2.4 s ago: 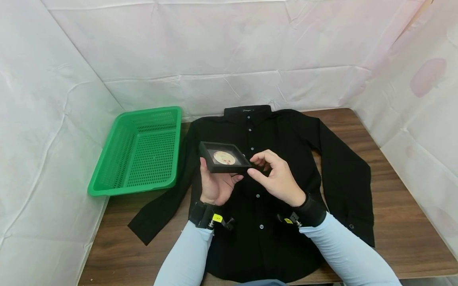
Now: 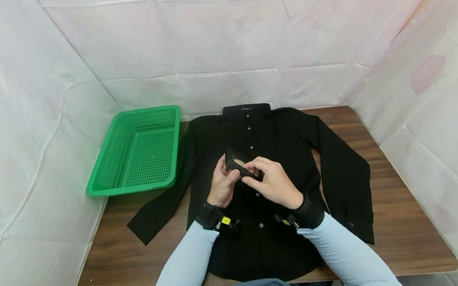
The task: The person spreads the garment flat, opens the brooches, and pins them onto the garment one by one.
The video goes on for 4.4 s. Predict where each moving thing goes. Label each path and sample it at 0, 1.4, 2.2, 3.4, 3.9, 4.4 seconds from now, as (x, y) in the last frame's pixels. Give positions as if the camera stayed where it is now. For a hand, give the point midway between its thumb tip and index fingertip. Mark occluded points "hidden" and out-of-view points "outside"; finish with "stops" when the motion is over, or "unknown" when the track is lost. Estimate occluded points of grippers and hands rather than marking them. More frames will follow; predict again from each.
left hand: (234, 160) (233, 172) (225, 163) stops
right hand: (242, 176) (237, 182) (243, 189) (241, 192) (240, 191) (248, 184)

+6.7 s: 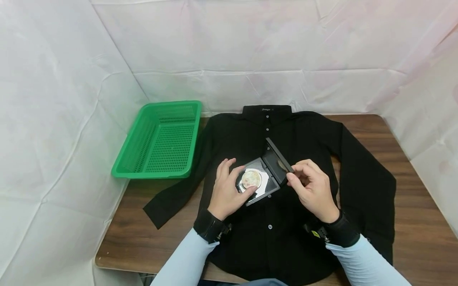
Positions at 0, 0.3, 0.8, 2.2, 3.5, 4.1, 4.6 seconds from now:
black square display case: (265, 174) (267, 174) (267, 174) (287, 169) (290, 170) (289, 168) (279, 169)
round cream brooch: (251, 180) (253, 179) (254, 181) (239, 179) (240, 183) stops
right hand: (289, 174) (291, 174) (291, 175) (307, 170) (313, 170) (317, 169) (301, 178)

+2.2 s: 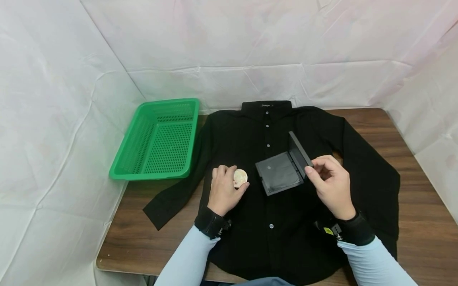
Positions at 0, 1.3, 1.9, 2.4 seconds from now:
left hand: (242, 176) (242, 182) (251, 179) (254, 182)
right hand: (309, 168) (315, 168) (319, 168) (302, 177)

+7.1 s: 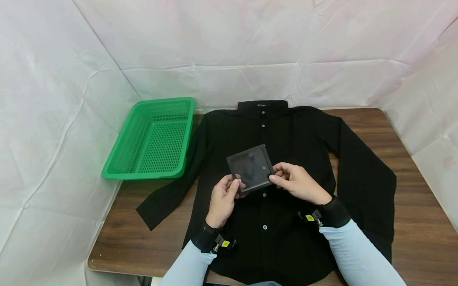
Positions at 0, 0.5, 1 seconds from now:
black square display case: (251, 168) (255, 166) (284, 148)
left hand: (239, 179) (240, 178) (249, 198)
right hand: (270, 176) (277, 176) (304, 162)

